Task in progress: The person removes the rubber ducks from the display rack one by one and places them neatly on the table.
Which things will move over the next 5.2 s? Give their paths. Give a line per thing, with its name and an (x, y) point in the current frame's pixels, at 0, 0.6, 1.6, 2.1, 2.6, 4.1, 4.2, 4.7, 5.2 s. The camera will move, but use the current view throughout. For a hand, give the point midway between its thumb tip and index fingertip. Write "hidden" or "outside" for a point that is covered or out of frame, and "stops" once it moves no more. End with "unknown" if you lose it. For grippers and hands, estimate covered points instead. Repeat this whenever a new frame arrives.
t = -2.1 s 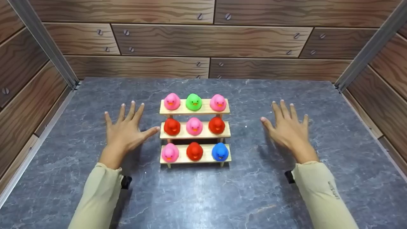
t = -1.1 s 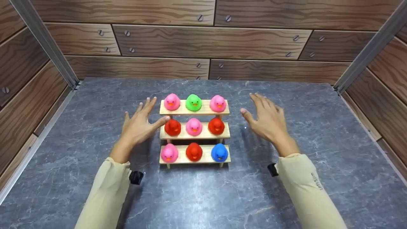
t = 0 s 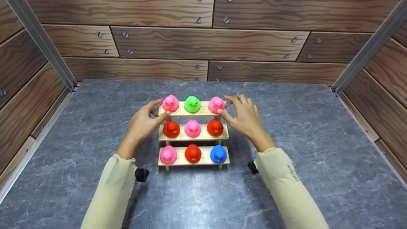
pink rubber duck: (217, 105) (217, 105) (229, 102) (238, 104) (242, 110) (241, 128) stops
right hand: (226, 107) (223, 109) (236, 107) (244, 108) (248, 114) (248, 131) stops

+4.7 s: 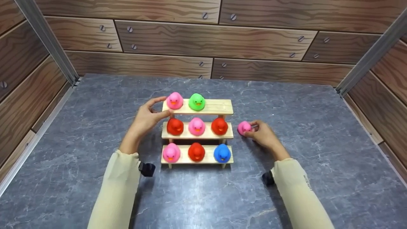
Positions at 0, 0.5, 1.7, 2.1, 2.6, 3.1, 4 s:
right hand: (251, 132) (252, 131) (252, 116) (245, 110) (234, 106) (223, 103) (206, 102)

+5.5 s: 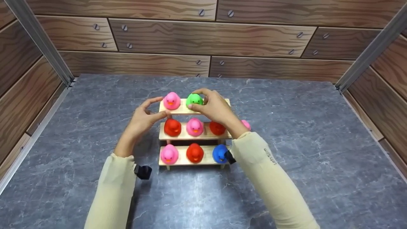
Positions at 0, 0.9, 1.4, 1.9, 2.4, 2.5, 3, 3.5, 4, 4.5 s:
green rubber duck: (195, 102) (197, 101) (208, 99) (222, 98) (238, 98) (241, 98) (253, 102) (260, 112) (261, 119) (260, 125)
right hand: (197, 103) (201, 104) (213, 101) (227, 101) (242, 102) (245, 102) (257, 105) (264, 114) (265, 122) (265, 127)

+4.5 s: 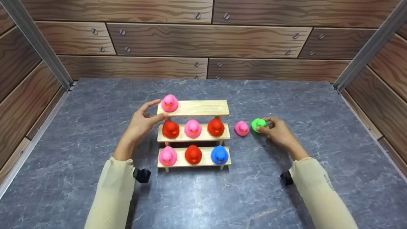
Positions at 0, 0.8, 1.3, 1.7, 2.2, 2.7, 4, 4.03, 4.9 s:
right hand: (264, 128) (263, 132) (263, 132) (263, 129) (263, 121) (253, 116) (216, 113) (215, 113) (197, 105)

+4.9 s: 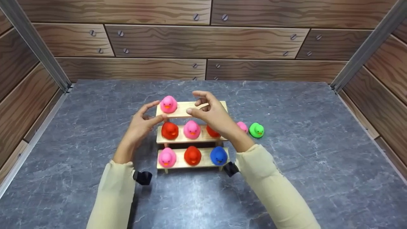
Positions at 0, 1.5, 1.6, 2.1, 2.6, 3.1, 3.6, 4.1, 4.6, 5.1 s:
pink rubber duck: (169, 104) (169, 104) (169, 104) (169, 104) (169, 104) (168, 105) (169, 104) (177, 101) (194, 95) (213, 94)
right hand: (196, 106) (180, 106) (180, 106) (178, 107) (176, 108) (176, 108) (175, 108) (184, 104) (200, 99) (220, 98)

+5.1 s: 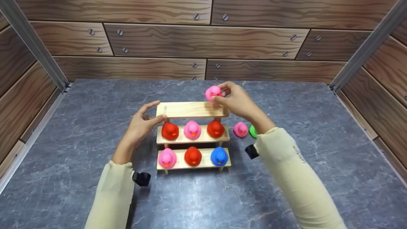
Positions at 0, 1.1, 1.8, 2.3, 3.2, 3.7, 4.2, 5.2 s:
pink rubber duck: (214, 94) (262, 98) (272, 110) (277, 118) (275, 131) stops
right hand: (220, 98) (268, 103) (278, 115) (283, 123) (281, 135) (280, 136) (279, 136) (283, 131)

